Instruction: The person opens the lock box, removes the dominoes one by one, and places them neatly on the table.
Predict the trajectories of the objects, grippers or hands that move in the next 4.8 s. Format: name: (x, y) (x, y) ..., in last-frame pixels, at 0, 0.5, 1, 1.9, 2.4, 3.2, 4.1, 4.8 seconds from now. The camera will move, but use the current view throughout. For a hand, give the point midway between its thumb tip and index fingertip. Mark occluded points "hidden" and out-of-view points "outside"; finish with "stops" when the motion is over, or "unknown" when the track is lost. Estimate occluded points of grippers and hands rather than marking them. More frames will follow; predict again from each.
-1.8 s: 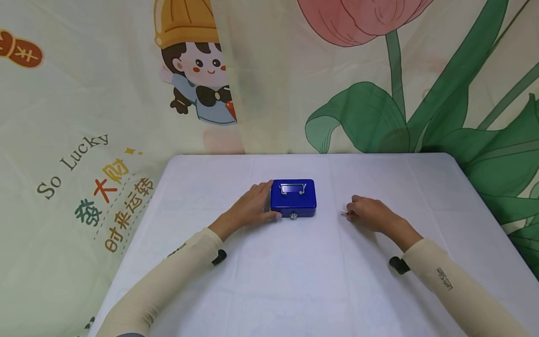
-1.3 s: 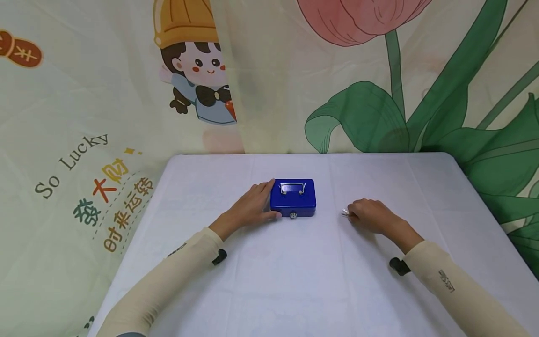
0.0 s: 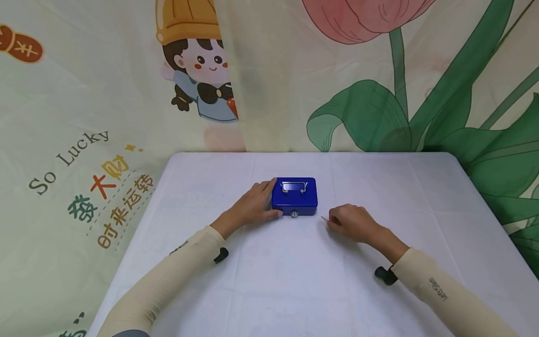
small silver keys on a ring: (326, 220) (314, 222) (304, 222) (297, 219) (296, 218) stops
right hand: (314, 225) (303, 226) (293, 227) (285, 225) (285, 223) (284, 224) (280, 225) (279, 224)

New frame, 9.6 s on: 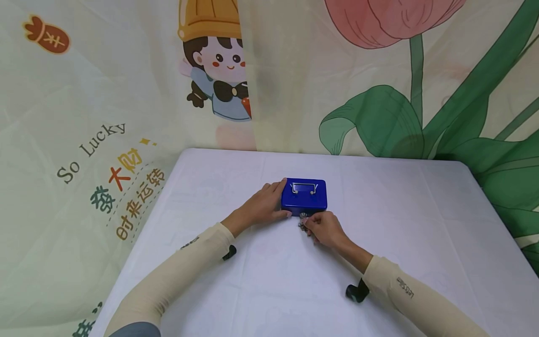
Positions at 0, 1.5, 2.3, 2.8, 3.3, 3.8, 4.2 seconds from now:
small silver keys on a ring: (303, 223) (306, 213) (309, 204) stops
right hand: (290, 223) (296, 216) (307, 185) (308, 178) stops

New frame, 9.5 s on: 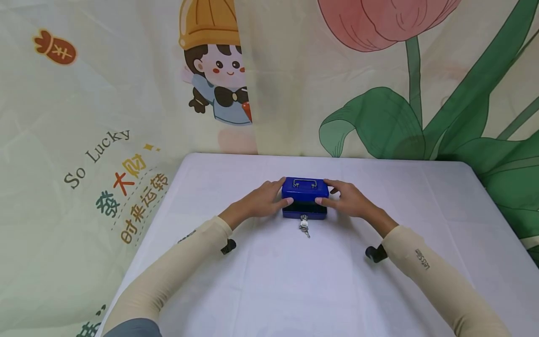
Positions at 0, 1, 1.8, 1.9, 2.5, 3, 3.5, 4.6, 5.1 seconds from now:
left hand: (275, 188) (273, 183) (274, 180) (274, 180) (273, 179) (274, 177) (273, 175) (274, 169) (274, 166)
right hand: (305, 189) (306, 186) (306, 183) (306, 182) (307, 181) (307, 179) (308, 176) (310, 172) (309, 170)

